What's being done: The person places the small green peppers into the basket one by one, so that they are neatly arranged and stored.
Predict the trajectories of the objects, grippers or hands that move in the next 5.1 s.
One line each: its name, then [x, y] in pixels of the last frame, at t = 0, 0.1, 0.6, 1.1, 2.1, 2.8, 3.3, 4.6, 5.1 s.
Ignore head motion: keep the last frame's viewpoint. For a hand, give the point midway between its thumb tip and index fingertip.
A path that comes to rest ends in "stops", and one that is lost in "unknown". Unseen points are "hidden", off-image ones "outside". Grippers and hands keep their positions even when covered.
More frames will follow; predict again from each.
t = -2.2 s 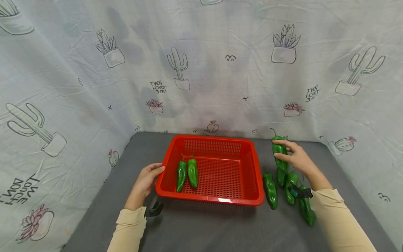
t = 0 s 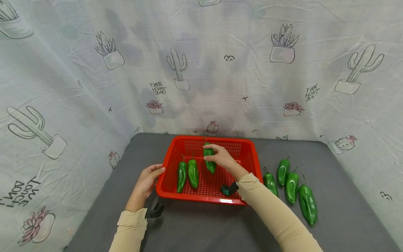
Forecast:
green pepper: [210, 158] [209, 160] [207, 167] [206, 170] [201, 174] stops
right hand: [202, 153] [201, 154] [199, 161] [198, 166] [194, 170] [196, 168] [196, 167] [252, 146] [296, 159]

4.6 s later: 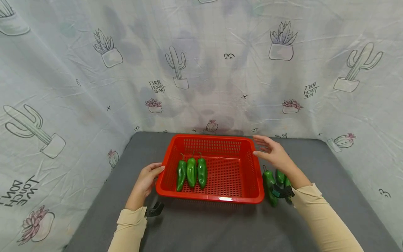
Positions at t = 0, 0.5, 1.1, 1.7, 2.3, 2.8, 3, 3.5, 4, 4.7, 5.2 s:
large green pepper: [307, 201] [307, 201] [307, 201] [306, 202] [309, 203] [308, 195] [302, 190] [284, 177] [268, 162] [243, 147] [228, 145]
right hand: [253, 144] [296, 157] [305, 192] [300, 198] [303, 197] [302, 188] [297, 183] [280, 171] [265, 158] [240, 142] [223, 139]

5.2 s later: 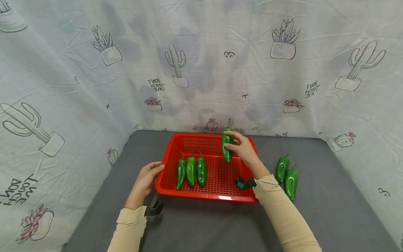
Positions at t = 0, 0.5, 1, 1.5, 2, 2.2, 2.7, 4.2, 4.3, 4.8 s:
large green pepper: [227, 145] [217, 152] [212, 161] [211, 167] [210, 171] stops
right hand: [223, 138] [211, 147] [206, 156] [204, 163] [205, 167] [204, 168] [205, 165] [225, 139] [229, 137] [265, 133]

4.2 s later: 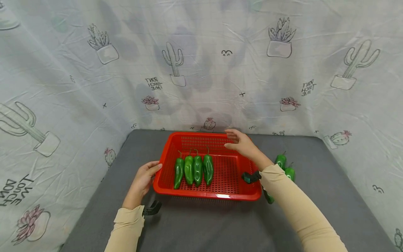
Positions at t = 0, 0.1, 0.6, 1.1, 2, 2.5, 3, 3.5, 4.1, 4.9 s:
green pepper: [290, 175] [290, 175] [290, 175] [290, 175] [288, 181] [287, 182] [287, 182] [288, 182] [289, 170] [271, 152]
right hand: [223, 138] [227, 136] [262, 132] [285, 152] [287, 178] [285, 177] [284, 177] [287, 176] [288, 164] [269, 145]

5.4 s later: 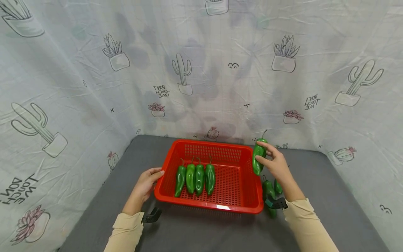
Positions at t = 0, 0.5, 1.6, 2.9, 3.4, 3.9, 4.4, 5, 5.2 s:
green pepper: [259, 156] [240, 154] [219, 168] [220, 177] stops
right hand: [255, 149] [235, 148] [213, 163] [213, 173] [212, 175] [211, 173] [213, 161] [230, 141] [242, 138]

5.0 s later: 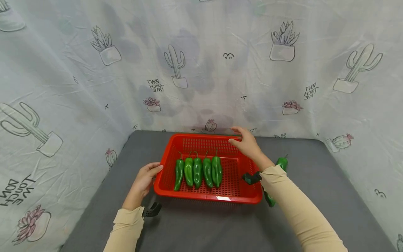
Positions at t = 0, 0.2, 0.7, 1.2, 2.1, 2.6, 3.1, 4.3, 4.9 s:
short green pepper: [281, 165] [281, 165] [281, 165] [280, 170] [278, 169] [280, 158] [266, 147] [231, 154] [228, 162]
right hand: [228, 135] [239, 131] [268, 141] [280, 161] [275, 165] [277, 152] [262, 141] [225, 149] [221, 158]

